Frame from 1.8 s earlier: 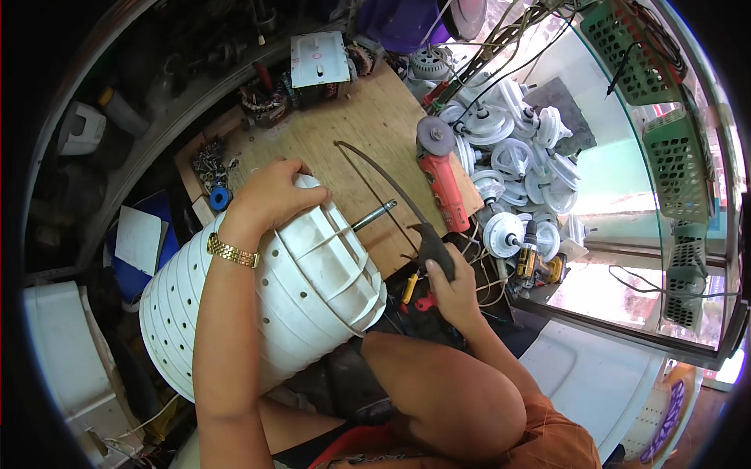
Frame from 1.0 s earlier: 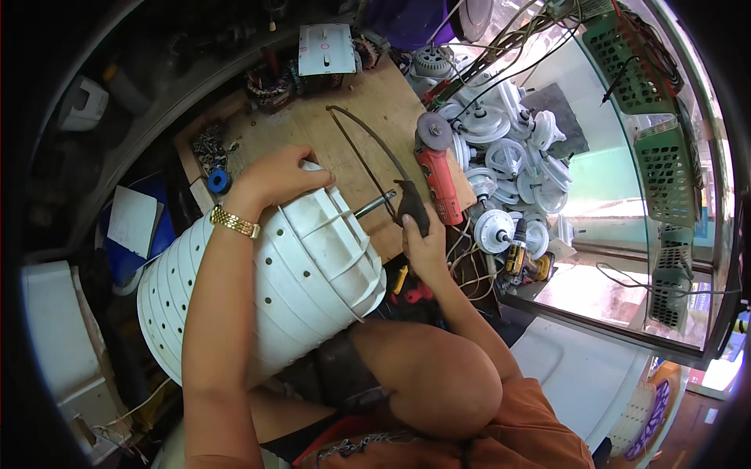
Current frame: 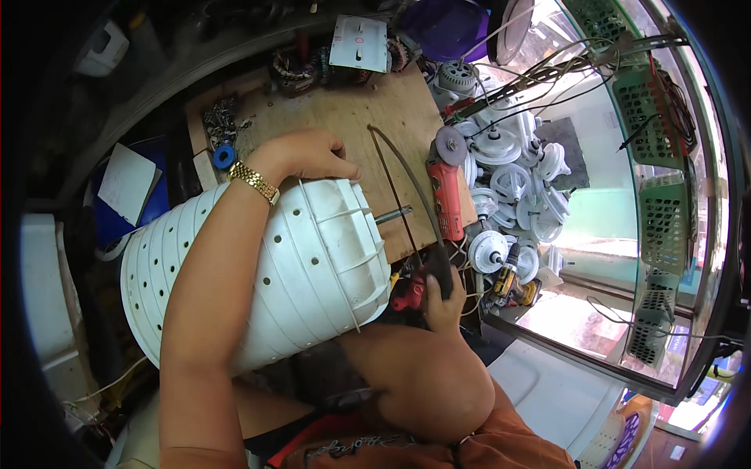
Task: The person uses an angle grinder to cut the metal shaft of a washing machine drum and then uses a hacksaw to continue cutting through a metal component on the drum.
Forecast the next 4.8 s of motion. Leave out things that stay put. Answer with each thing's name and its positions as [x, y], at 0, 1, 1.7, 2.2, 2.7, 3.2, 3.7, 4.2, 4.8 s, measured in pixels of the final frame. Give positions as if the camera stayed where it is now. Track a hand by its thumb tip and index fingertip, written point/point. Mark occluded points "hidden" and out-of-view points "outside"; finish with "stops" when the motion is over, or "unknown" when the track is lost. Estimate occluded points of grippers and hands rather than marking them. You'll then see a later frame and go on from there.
hacksaw with black handle: [420, 209] [426, 220] [423, 207] [436, 221] [449, 246] [444, 233] [451, 240] [462, 256] [428, 192]
left hand: [354, 181]/[335, 167] [346, 162]/[333, 158] [341, 163]/[339, 167] [349, 153]/[339, 147] [363, 196]/[360, 182] [364, 202]/[363, 197] [358, 197]/[358, 197] [358, 195]/[355, 196] [371, 194]/[369, 194]
right hand: [425, 273]/[425, 270] [430, 283]/[431, 278] [432, 280]/[435, 275] [454, 293]/[455, 287] [468, 310]/[474, 276] [468, 288]/[472, 253] [478, 295]/[482, 259] [488, 313]/[493, 278] [449, 260]/[458, 229]

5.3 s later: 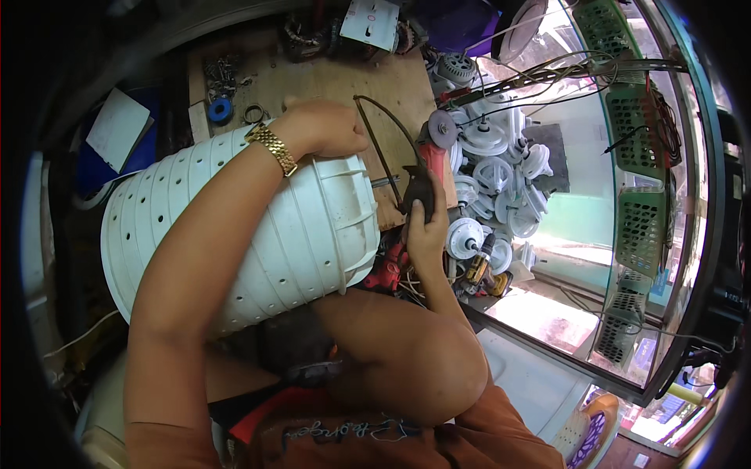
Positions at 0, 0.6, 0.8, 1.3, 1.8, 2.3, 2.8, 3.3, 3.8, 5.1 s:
white perforated washing machine drum: [246, 229] [231, 237] [239, 231] [241, 232] [245, 232] [245, 233] [242, 239] [239, 244] [248, 234] [260, 222]
hacksaw with black handle: [405, 152] [411, 197] [412, 197] [404, 173] [399, 147] [396, 143] [393, 154] [404, 186] [464, 162] [406, 114]
left hand: [354, 152]/[348, 154] [335, 149]/[333, 153] [342, 154]/[339, 158] [344, 151]/[338, 153] [345, 147]/[340, 152] [342, 144]/[335, 150] [342, 141]/[336, 145] [342, 145]/[335, 149] [337, 158]/[332, 158] [338, 163]/[332, 162]
right hand: [419, 214]/[431, 185] [432, 256]/[444, 223] [434, 260]/[446, 231] [418, 242]/[431, 216] [406, 219]/[420, 193] [403, 210]/[416, 184] [423, 209]/[431, 174] [434, 226]/[434, 185] [463, 243]/[473, 229] [379, 196]/[409, 171]

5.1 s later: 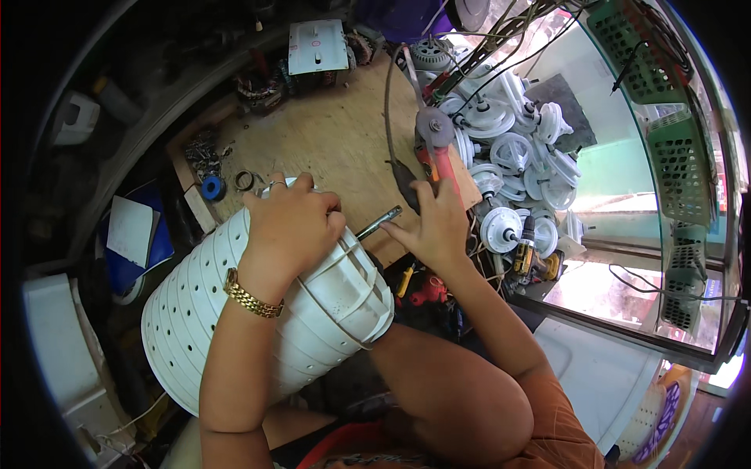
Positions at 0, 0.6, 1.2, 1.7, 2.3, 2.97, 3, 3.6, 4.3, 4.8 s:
white perforated washing machine drum: [270, 299] [268, 298] [267, 305] [265, 310] [262, 314] [280, 307] [273, 309] [261, 315] [272, 313] [276, 309]
hacksaw with black handle: [392, 131] [430, 132] [429, 233] [434, 243] [431, 252] [399, 173] [394, 177] [415, 230] [401, 196] [392, 180]
left hand: [328, 218]/[326, 214] [331, 225]/[330, 216] [331, 219]/[331, 219] [334, 218]/[333, 216] [327, 220]/[330, 218] [348, 213]/[351, 211] [341, 213]/[344, 213] [323, 212]/[326, 214] [330, 208]/[332, 211] [323, 200]/[327, 203]
right hand: [392, 229]/[415, 193] [435, 198]/[452, 187] [472, 301]/[473, 294] [478, 311]/[477, 278] [465, 307]/[462, 278] [425, 228]/[429, 199] [422, 237]/[425, 207] [447, 295]/[447, 268] [432, 271]/[435, 245] [421, 251]/[422, 226]

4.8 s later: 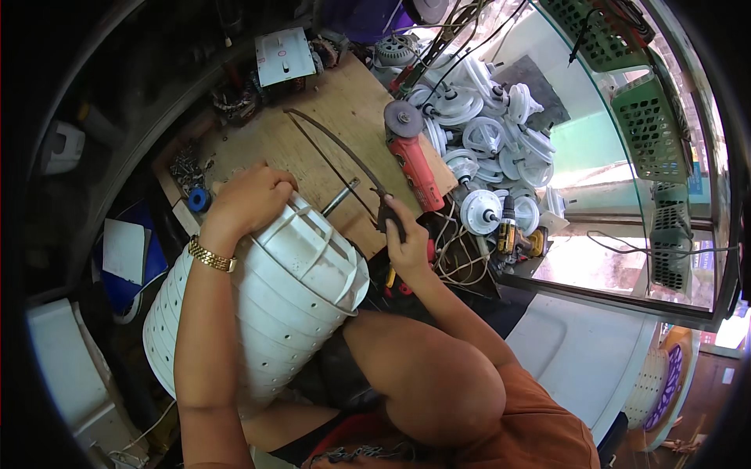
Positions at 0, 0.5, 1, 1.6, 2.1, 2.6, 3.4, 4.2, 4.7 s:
white perforated washing machine drum: [258, 298] [262, 295] [290, 270] [288, 271] [254, 300] [253, 299] [249, 305] stops
hacksaw with black handle: [356, 168] [354, 159] [393, 153] [373, 204] [396, 222] [361, 181] [348, 175] [356, 177] [385, 211]
left hand: [291, 192]/[297, 195] [285, 201]/[292, 202] [283, 207]/[290, 206] [283, 206]/[287, 206] [288, 200]/[291, 202] stops
right hand: [390, 232]/[387, 207] [388, 212]/[386, 184] [419, 219]/[417, 210] [405, 263]/[406, 255] [425, 272]/[424, 268] [400, 240]/[401, 238] [384, 228]/[385, 220] [397, 237]/[397, 233] [424, 264]/[421, 256]

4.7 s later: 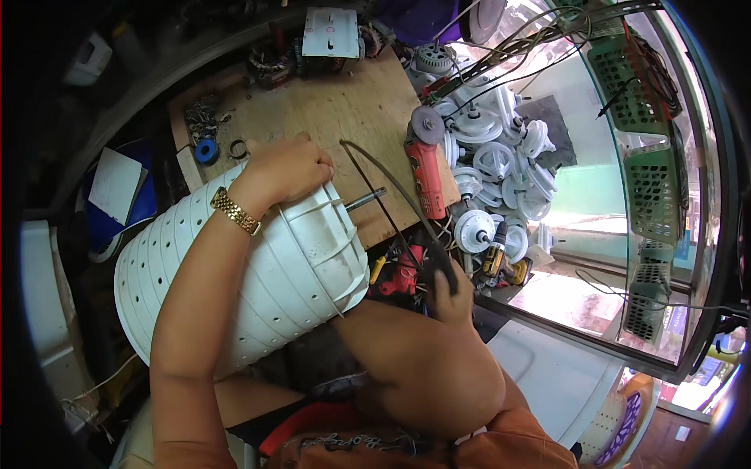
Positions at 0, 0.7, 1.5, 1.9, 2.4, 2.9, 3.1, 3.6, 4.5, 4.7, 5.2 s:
hacksaw with black handle: [408, 209] [425, 220] [405, 195] [395, 178] [397, 174] [384, 161] [429, 229] [426, 231] [400, 179] [439, 238] [438, 237]
left hand: [327, 174]/[325, 179] [335, 173]/[337, 170] [338, 177]/[336, 179] [346, 180]/[343, 180] [345, 171]/[339, 173] [343, 169]/[339, 169] [330, 178]/[328, 178] [330, 177]/[328, 178] [334, 171]/[330, 173] [337, 176]/[332, 177] [333, 176]/[326, 178]
right hand: [432, 269]/[430, 261] [444, 287]/[456, 268] [437, 249]/[438, 215] [426, 228]/[427, 195] [427, 227]/[433, 192] [414, 210]/[419, 179] [462, 286]/[466, 251] [457, 291]/[461, 257] [421, 233]/[427, 200] [466, 299]/[472, 265] [464, 298]/[470, 264]

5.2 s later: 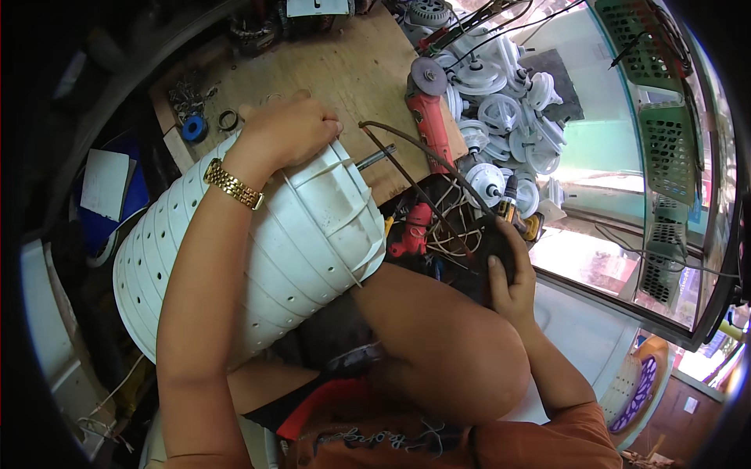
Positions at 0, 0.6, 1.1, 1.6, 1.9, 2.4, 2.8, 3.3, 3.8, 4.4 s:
white perforated washing machine drum: [253, 239] [258, 234] [256, 240] [254, 242] [250, 239] [250, 235] [263, 231] [266, 233] [306, 206] [309, 202]
hacksaw with black handle: [452, 188] [439, 174] [455, 179] [454, 168] [405, 132] [405, 131] [400, 105] [384, 89] [414, 107] [409, 129]
left hand: [331, 131]/[324, 135] [340, 127]/[334, 132] [333, 128]/[330, 130] [334, 124]/[326, 129] [339, 121]/[332, 125] [339, 117]/[334, 121] [346, 117]/[337, 124] [329, 120]/[322, 125] [316, 120]/[311, 129] [308, 112]/[305, 122]
right hand: [485, 254]/[489, 215] [463, 235]/[470, 199] [486, 243]/[487, 200] [491, 231]/[489, 187] [442, 184]/[440, 142] [440, 185]/[440, 146] [426, 165]/[430, 130] [413, 140]/[420, 105] [431, 156]/[433, 140] [428, 192]/[428, 186]

